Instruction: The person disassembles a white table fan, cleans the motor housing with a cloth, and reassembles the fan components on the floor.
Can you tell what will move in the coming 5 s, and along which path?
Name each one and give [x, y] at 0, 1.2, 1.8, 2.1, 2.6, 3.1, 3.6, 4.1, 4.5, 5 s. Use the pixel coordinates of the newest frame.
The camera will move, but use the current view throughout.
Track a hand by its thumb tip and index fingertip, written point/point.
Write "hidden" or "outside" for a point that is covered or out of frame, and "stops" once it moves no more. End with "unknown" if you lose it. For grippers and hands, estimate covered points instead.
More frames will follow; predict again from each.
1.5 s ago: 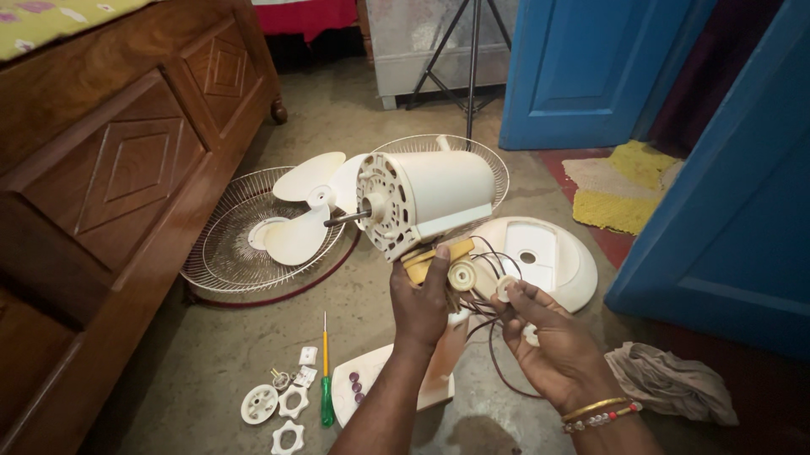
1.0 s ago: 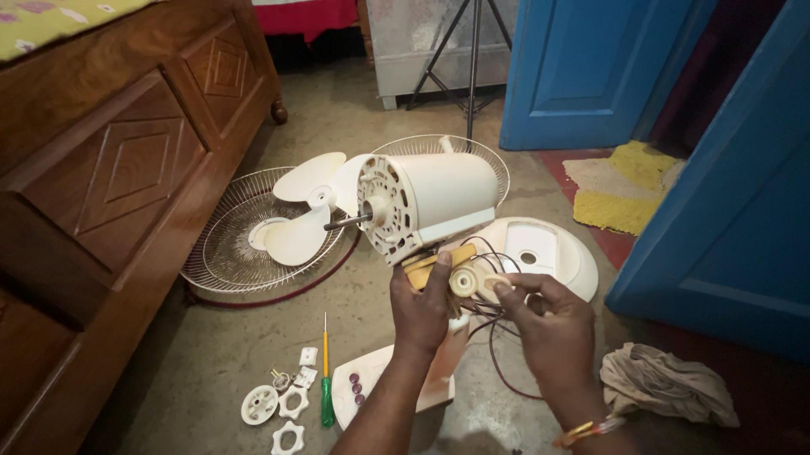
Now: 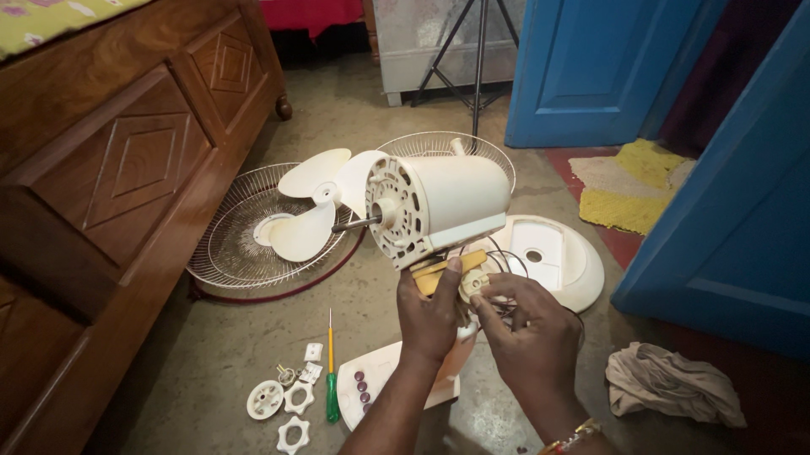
white fan motor housing: [440, 206] [441, 210] [483, 202] [507, 204] [471, 208] [450, 228] [376, 242] [347, 249] [339, 250] [341, 249]
white fan stand with buttons: [415, 374] [415, 374] [419, 375] [421, 379] [420, 383] [443, 380] [455, 376] stops
small white plastic disc: [475, 284] [472, 292] [474, 304] hidden hidden hidden hidden hidden hidden hidden
small white plastic disc: hidden hidden hidden [517, 336] [506, 344] [499, 322] [493, 304] [460, 313] [454, 304] [429, 320]
left hand: [456, 261]/[449, 250] [453, 264]/[448, 254] [465, 279]/[459, 262] [478, 297]/[465, 258] [367, 247]/[413, 219] [356, 246]/[419, 206] [410, 259]/[438, 256] [406, 268]/[427, 266] [388, 269]/[421, 267] [389, 269]/[422, 268]
right hand: [480, 303]/[488, 292] [478, 298]/[483, 287] [476, 305]/[469, 299] [473, 310]/[474, 305] [454, 325]/[478, 305] [457, 329]/[477, 310] [499, 309]/[494, 281] [466, 314]/[460, 299] [462, 308]/[461, 293] [439, 349]/[442, 321]

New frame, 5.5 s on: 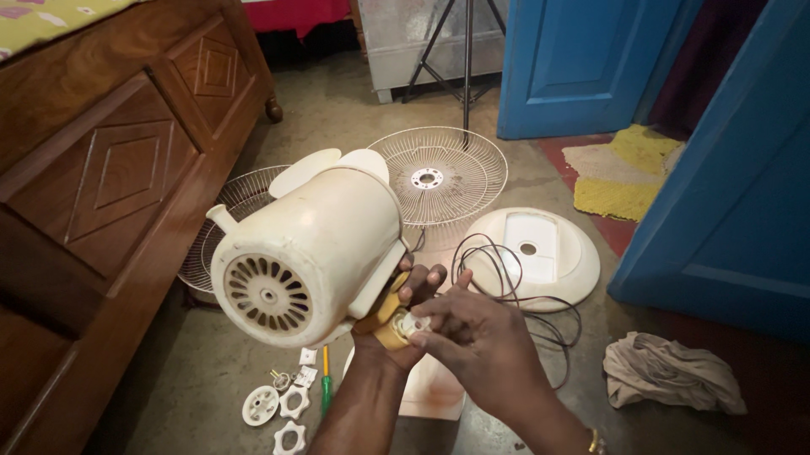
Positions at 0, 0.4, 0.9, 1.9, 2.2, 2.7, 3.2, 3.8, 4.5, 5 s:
white fan motor housing: [310, 255] [320, 256] [327, 256] [457, 221] [495, 212] [531, 216] [400, 200] [363, 217] [340, 222] [389, 208]
left hand: [370, 266]/[403, 269] [380, 278]/[410, 272] [390, 275]/[414, 278] [360, 268]/[398, 232] [403, 271]/[433, 246] [488, 287]/[461, 239] [339, 271]/[425, 262] [340, 269]/[424, 265] [344, 275]/[424, 269] [373, 265]/[427, 259]
right hand: [415, 338]/[416, 315] [422, 334]/[419, 318] [417, 332]/[419, 325] [455, 333]/[481, 304] [479, 316]/[492, 300] [485, 317]/[485, 291] [425, 344]/[447, 307] [421, 348]/[426, 316] [433, 333]/[418, 321] [447, 326]/[455, 293]

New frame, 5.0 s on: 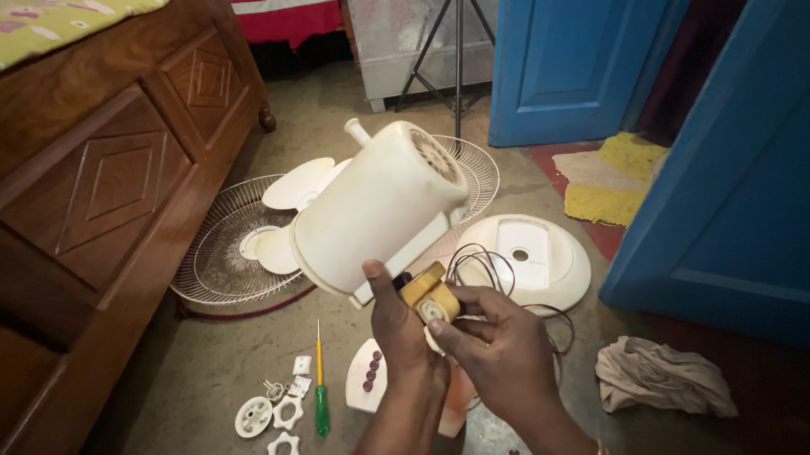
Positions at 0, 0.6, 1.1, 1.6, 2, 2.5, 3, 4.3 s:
white fan motor housing: [380, 212] [392, 200] [370, 215] [372, 213] [376, 212] [392, 215] [414, 211] [421, 211]
white fan stand with buttons: [418, 385] [403, 383] [401, 382] [437, 382] [434, 374] [440, 372] [434, 387] [435, 386]
small white plastic disc: [433, 339] hidden hidden outside [446, 415] [460, 353] [473, 297] [456, 311]
left hand: [365, 269]/[418, 263] [383, 251]/[446, 262] [372, 259]/[423, 259] [375, 253]/[390, 247] [373, 255]/[389, 260] [384, 258]/[384, 258] [408, 262]/[400, 262] [415, 260]/[405, 264]
right hand: [437, 328]/[446, 296] [458, 312]/[468, 291] [448, 315]/[457, 286] [499, 393]/[511, 379] [436, 438]/[430, 419] [443, 447]/[428, 425] [474, 300]/[479, 284] [460, 318]/[461, 300]

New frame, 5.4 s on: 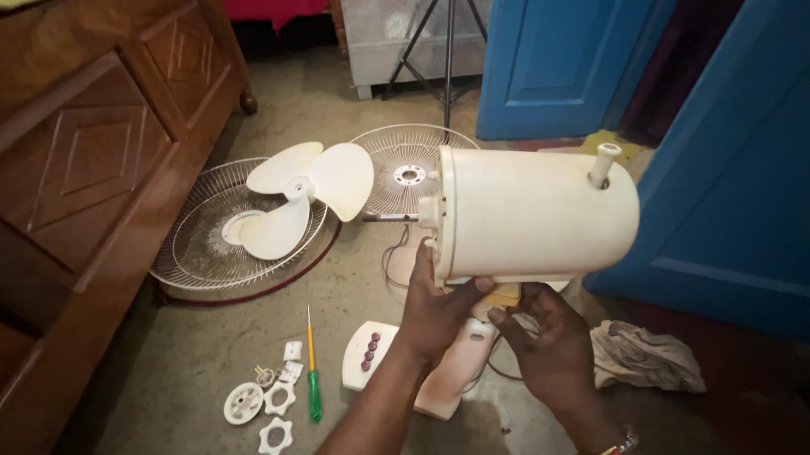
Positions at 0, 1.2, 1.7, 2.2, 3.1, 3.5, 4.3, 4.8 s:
white fan motor housing: [534, 215] [523, 224] [538, 222] [526, 232] [506, 208] [515, 208] [504, 216] [500, 214]
white fan stand with buttons: [440, 369] [441, 367] [438, 363] [441, 367] [435, 361] [432, 360] stops
left hand: [489, 276]/[470, 241] [492, 286]/[480, 248] [487, 281]/[479, 239] [480, 290]/[482, 268] [472, 273]/[467, 246] [472, 271]/[459, 228] [466, 281]/[464, 252] [468, 277]/[463, 252]
right hand: [492, 318]/[507, 295] [493, 317]/[500, 295] [486, 317]/[494, 286] [485, 323]/[491, 290] [477, 298]/[480, 268] [475, 300]/[477, 273] [474, 297]/[476, 276] [474, 299]/[480, 280]

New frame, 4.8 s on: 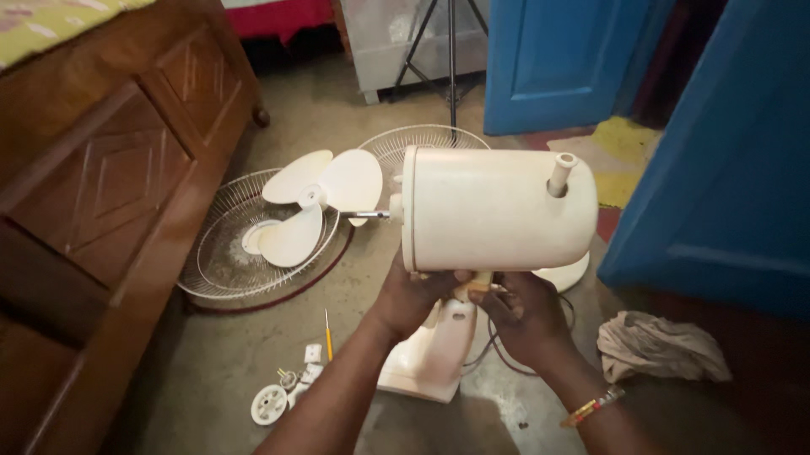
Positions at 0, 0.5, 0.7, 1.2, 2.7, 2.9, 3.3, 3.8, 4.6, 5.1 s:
white fan motor housing: [497, 211] [510, 217] [511, 220] [501, 210] [513, 210] [510, 200] [504, 207] [509, 211] [497, 218] [494, 216]
white fan stand with buttons: [432, 354] [431, 353] [433, 358] [430, 354] [428, 374] [426, 365] [428, 359] [429, 356] [429, 359] [438, 357]
left hand: [467, 273]/[462, 250] [469, 286]/[460, 245] [474, 283]/[466, 248] [471, 268]/[464, 238] [474, 268]/[452, 224] [473, 264]/[453, 226] [470, 273]/[447, 230] [472, 277]/[453, 239] [470, 281]/[465, 257] [462, 273]/[464, 250]
right hand: [477, 295]/[483, 277] [476, 297]/[474, 275] [475, 302]/[477, 277] [471, 297]/[475, 268] [484, 295]/[484, 258] [476, 296]/[483, 261] [478, 296]/[481, 266] [480, 295]/[480, 270] [478, 306]/[481, 276] [473, 307]/[486, 280]

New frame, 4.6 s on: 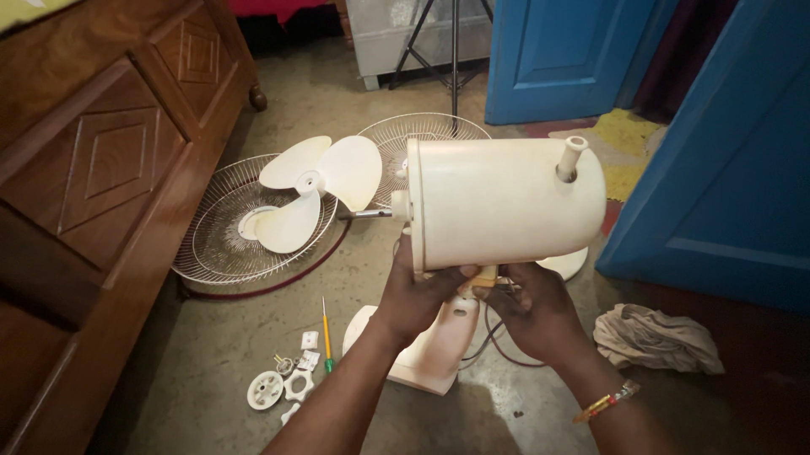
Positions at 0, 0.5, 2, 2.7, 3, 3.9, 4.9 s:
white fan motor housing: [504, 203] [500, 201] [429, 218] [458, 207] [469, 203] [468, 207] [487, 230]
white fan stand with buttons: [430, 346] [439, 345] [466, 336] [461, 336] [450, 339] [445, 352] [437, 356]
left hand: [474, 268]/[470, 243] [466, 259]/[468, 236] [457, 253]/[479, 222] [449, 264]/[461, 240] [466, 271]/[469, 246] [470, 274]/[467, 251] [474, 287]/[469, 262]
right hand: [480, 293]/[484, 263] [476, 294]/[489, 267] [461, 310]/[487, 297] [470, 304]/[488, 287] [479, 305]/[489, 278] [477, 294]/[481, 267] [459, 333]/[475, 274]

